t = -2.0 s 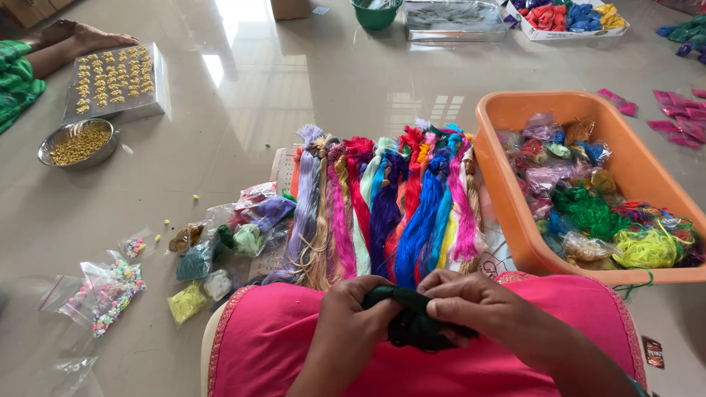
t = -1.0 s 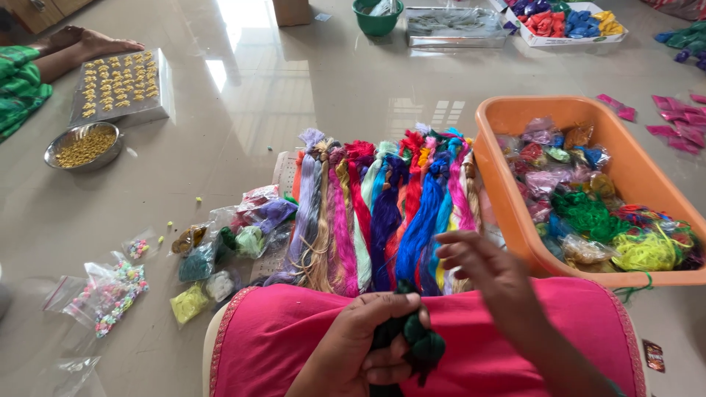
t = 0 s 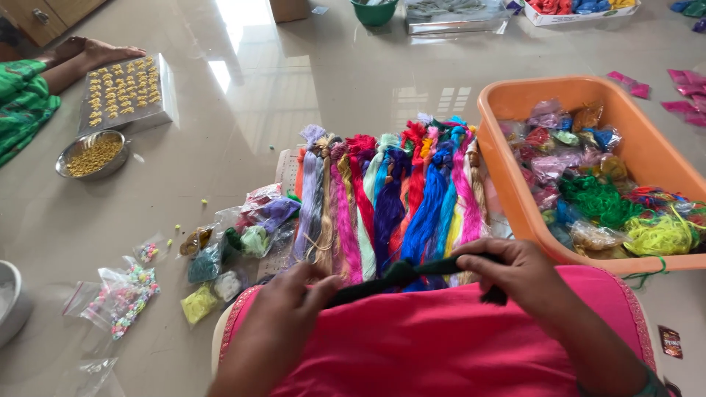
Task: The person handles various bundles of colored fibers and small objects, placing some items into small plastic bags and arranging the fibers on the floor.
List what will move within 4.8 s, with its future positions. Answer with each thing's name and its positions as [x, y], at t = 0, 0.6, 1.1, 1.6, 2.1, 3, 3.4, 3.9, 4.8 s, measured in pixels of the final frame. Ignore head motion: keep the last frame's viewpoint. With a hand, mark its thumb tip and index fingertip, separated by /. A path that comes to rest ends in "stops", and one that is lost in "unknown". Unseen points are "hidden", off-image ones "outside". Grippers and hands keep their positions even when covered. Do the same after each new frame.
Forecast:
dark green thread bundle: [404, 276] [390, 338] [407, 292] [425, 325] [415, 328] [424, 331] [411, 305] [377, 267] [400, 278]
left hand: [334, 279]/[326, 284] [376, 276]/[367, 288] [340, 282]/[346, 268] [422, 340]/[431, 298] [420, 358]/[418, 310] [411, 318]/[414, 285] [389, 292]/[392, 292] [365, 257]/[376, 264] [436, 322]/[428, 282]
right hand: [468, 265]/[455, 261] [418, 390]/[402, 369] [467, 310]/[449, 287] [423, 320]/[405, 296] [429, 288]/[410, 280] [430, 288]/[415, 282] [425, 294]/[411, 260] [418, 257]/[401, 240] [418, 258]/[395, 271]

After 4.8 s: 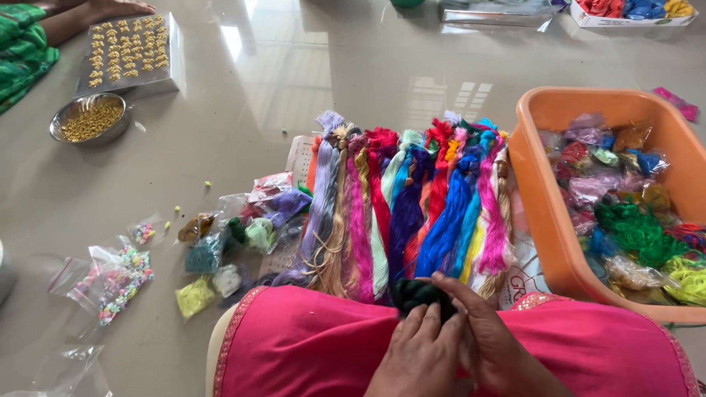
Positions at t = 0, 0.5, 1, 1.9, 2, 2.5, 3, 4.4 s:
dark green thread bundle: [420, 298] [518, 276] [500, 277] [428, 267] [437, 254] [432, 280] [435, 256] [422, 253]
small clear plastic bag: hidden hidden hidden [405, 227] [404, 233] [407, 249] [407, 245] [405, 242]
left hand: [457, 350]/[452, 306] outside/[152, 373] unknown
right hand: [443, 278]/[415, 289] [515, 259]/[498, 251] [498, 257]/[485, 251] [440, 253]/[424, 244] [443, 251]/[432, 239] [430, 260]/[419, 248] [428, 269]/[430, 240] [424, 263]/[421, 246]

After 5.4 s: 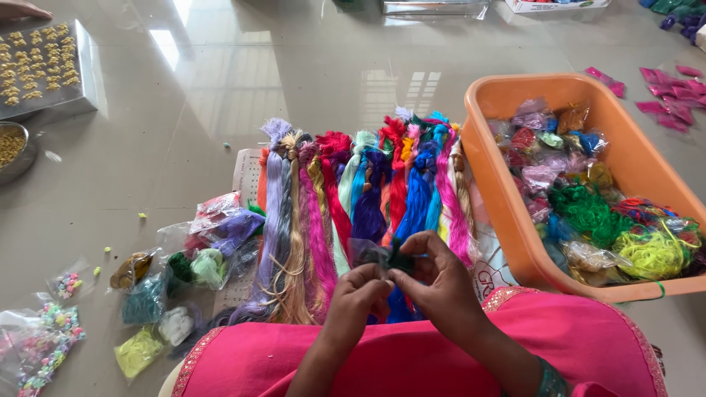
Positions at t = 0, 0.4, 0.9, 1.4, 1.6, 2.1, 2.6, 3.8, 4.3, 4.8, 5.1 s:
dark green thread bundle: [398, 259] [394, 271] [380, 262] [383, 264] [380, 255] [373, 268] [362, 267] [367, 272] [374, 268] [371, 280] [348, 275]
small clear plastic bag: [373, 257] [373, 262] [371, 256] [376, 262] [372, 258] [373, 268] [362, 267] [367, 272] [374, 268] [371, 282] [350, 276]
left hand: [386, 282]/[385, 289] [374, 272]/[374, 282] [371, 266]/[380, 253] [385, 274]/[389, 257] [377, 271]/[378, 247] [387, 285]/[391, 265] [380, 282]/[384, 265] [379, 274]/[389, 248] [384, 285]/[380, 258] [356, 261]/[366, 254] [325, 261]/[330, 253]
right hand: [394, 273]/[405, 254] [386, 281]/[392, 259] [406, 279]/[405, 239] [388, 286]/[387, 246] [412, 269]/[421, 239] [377, 309]/[373, 278] [375, 301]/[369, 269] [380, 302]/[371, 276] [389, 292]/[385, 271] [396, 291]/[397, 264] [401, 276]/[399, 262]

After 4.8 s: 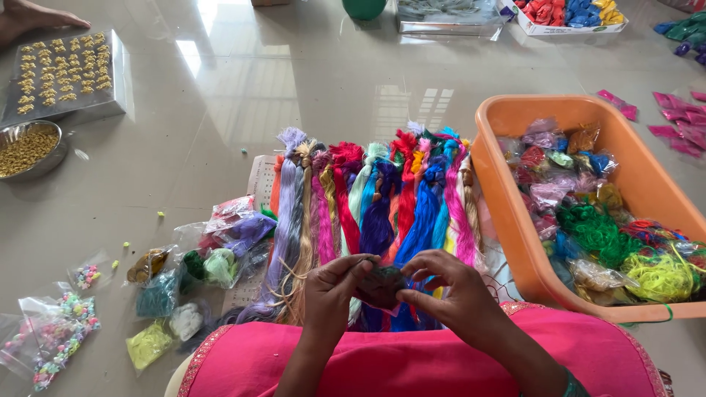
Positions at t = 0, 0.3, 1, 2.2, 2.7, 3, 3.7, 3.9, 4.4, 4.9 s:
dark green thread bundle: [379, 285] [357, 279] hidden hidden hidden hidden hidden hidden hidden hidden
small clear plastic bag: [379, 287] [360, 280] hidden hidden hidden hidden hidden hidden hidden hidden
dark purple thread bundle: [377, 223] [377, 223] [377, 223] [377, 216] [383, 221] [371, 228] [420, 244] [504, 334] [437, 250] [472, 267]
left hand: [366, 265]/[376, 259] [336, 263]/[341, 256] [132, 338]/[118, 332] [380, 272]/[384, 268] [378, 271]/[373, 257] [393, 266]/[376, 225] [368, 279]/[348, 249] [382, 303]/[332, 224] [376, 254]/[376, 238] [422, 263]/[348, 165]
right hand: [404, 296]/[405, 270] [409, 282]/[407, 269] [406, 288]/[401, 277] [381, 184]/[391, 192] [423, 183]/[420, 188] [385, 218]/[366, 220] [472, 136]/[441, 155] [475, 158]/[443, 173] [485, 125]/[459, 137] [472, 139]/[458, 156]

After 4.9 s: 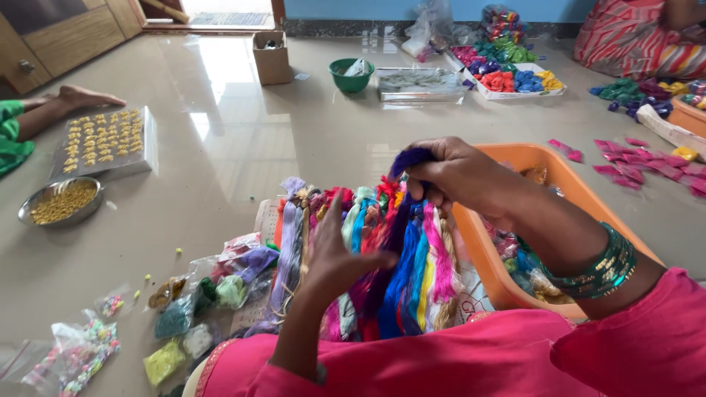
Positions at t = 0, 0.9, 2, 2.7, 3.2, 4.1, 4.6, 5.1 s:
dark purple thread bundle: [394, 234] [394, 216] [407, 217] [403, 251] [401, 226] [393, 261] [421, 243] [414, 239]
left hand: [393, 272]/[334, 199] [407, 250]/[383, 196] [421, 246]/[395, 186] [286, 309]/[257, 252] [423, 269]/[399, 198] [360, 258]/[358, 255] [390, 292]/[398, 299] [339, 295]/[342, 316]
right hand: [410, 172]/[402, 183] [394, 208]/[380, 219] [410, 198]/[398, 208] [447, 171]/[427, 178] [405, 215]/[390, 222] [481, 243]/[448, 227] [527, 174]/[485, 156] [524, 183]/[499, 160]

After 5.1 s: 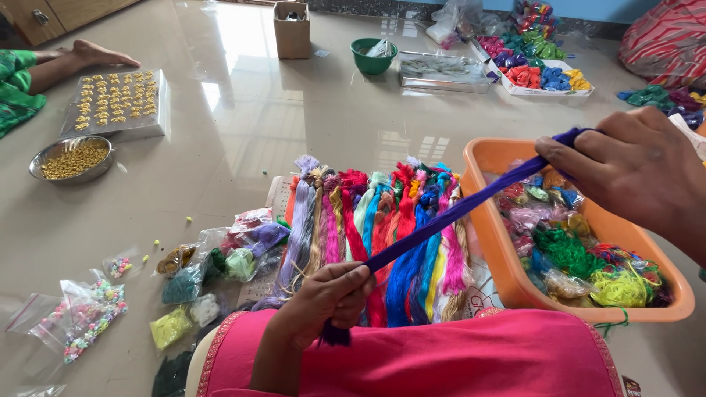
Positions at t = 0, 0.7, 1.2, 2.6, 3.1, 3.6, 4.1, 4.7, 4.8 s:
dark purple thread bundle: [443, 219] [403, 307] [421, 248] [363, 272] [367, 271] [373, 271] [376, 276] [367, 277] [368, 277]
left hand: [362, 269]/[365, 290] [302, 239]/[320, 240] [405, 263]/[436, 287] [366, 257]/[377, 270] [373, 261]/[376, 278] [385, 275]/[384, 286] [383, 284]/[376, 298] [371, 283]/[363, 292] [372, 285]/[364, 292]
right hand: [566, 171]/[542, 144] [555, 347]/[514, 320] [457, 188]/[449, 176] [417, 245]/[412, 228] [396, 270]/[396, 261] [396, 272]/[400, 267] [402, 268]/[404, 261] [386, 290]/[382, 282] [385, 291]/[381, 281]

